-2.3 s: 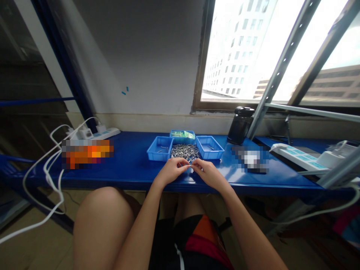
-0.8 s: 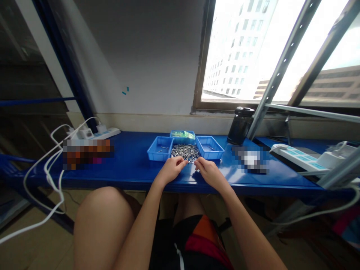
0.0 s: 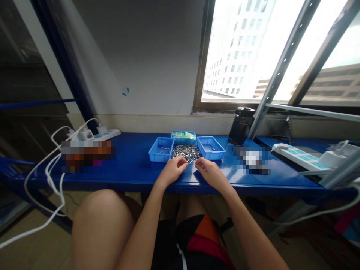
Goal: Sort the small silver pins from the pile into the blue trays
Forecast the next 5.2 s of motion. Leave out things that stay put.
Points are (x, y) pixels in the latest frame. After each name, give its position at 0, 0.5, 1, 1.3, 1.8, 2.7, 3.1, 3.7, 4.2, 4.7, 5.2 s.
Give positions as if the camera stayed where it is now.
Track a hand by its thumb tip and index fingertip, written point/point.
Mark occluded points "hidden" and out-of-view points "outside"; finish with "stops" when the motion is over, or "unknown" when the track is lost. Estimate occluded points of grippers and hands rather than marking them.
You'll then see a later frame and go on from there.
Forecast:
small silver pin: (192, 164) (192, 163) (195, 163) (212, 148) hidden hidden hidden hidden hidden hidden hidden
right hand: (197, 165)/(195, 166) (197, 163)/(196, 167) (198, 163)/(198, 167) (213, 149)/(214, 151) (194, 164)/(192, 161) (195, 165)/(192, 163) (197, 164)/(195, 165) (200, 162)/(196, 161) (196, 164)/(191, 164) (197, 163)/(194, 164) (194, 165)/(191, 166)

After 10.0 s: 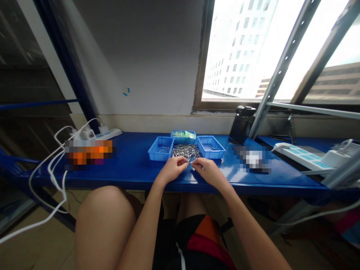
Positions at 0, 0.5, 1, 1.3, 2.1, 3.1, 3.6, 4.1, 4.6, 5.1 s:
left hand: (188, 164)/(189, 165) (189, 166)/(189, 166) (189, 165)/(188, 166) (189, 164)/(188, 166) (188, 159)/(183, 170) (188, 166)/(187, 165) (188, 164)/(187, 164) (188, 159)/(184, 169) (187, 158)/(183, 169) (187, 159)/(185, 167)

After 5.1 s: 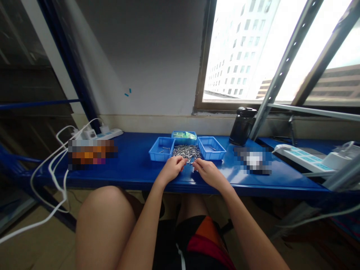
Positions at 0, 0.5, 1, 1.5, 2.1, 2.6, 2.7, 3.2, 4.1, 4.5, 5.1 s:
small silver pin: (190, 164) (190, 163) (191, 163) (191, 162) (191, 163) (190, 163) (190, 163) (205, 149) hidden hidden hidden
left hand: (187, 159)/(185, 167) (188, 164)/(188, 164) (188, 163)/(188, 165) (188, 159)/(185, 169) (188, 164)/(187, 168) (187, 166)/(187, 165) (187, 166)/(187, 165) (185, 166)/(184, 167) (185, 164)/(184, 167) stops
right hand: (195, 164)/(195, 170) (195, 164)/(194, 166) (195, 163)/(195, 166) (195, 162)/(197, 170) (196, 162)/(195, 166) (196, 165)/(194, 166) (196, 164)/(194, 166) (209, 151)/(207, 151) (194, 156)/(191, 156) (190, 161)/(189, 160) (190, 163)/(190, 160)

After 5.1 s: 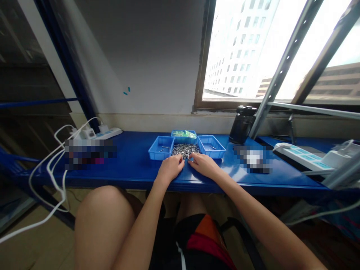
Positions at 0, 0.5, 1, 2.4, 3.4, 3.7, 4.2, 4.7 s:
small silver pin: hidden hidden hidden (190, 159) (186, 160) (176, 156) hidden hidden
left hand: (183, 162)/(182, 164) (183, 162)/(182, 164) (182, 161)/(181, 163) (178, 159)/(176, 160) (184, 162)/(185, 162) (177, 155)/(178, 153) (174, 155)/(172, 152) (187, 161)/(187, 162)
right hand: (190, 162)/(189, 159) (190, 161)/(190, 158) (190, 162)/(191, 158) (192, 160)/(191, 159) (189, 163)/(187, 164) (194, 164)/(193, 166) (195, 165)/(194, 167) (192, 164)/(191, 165)

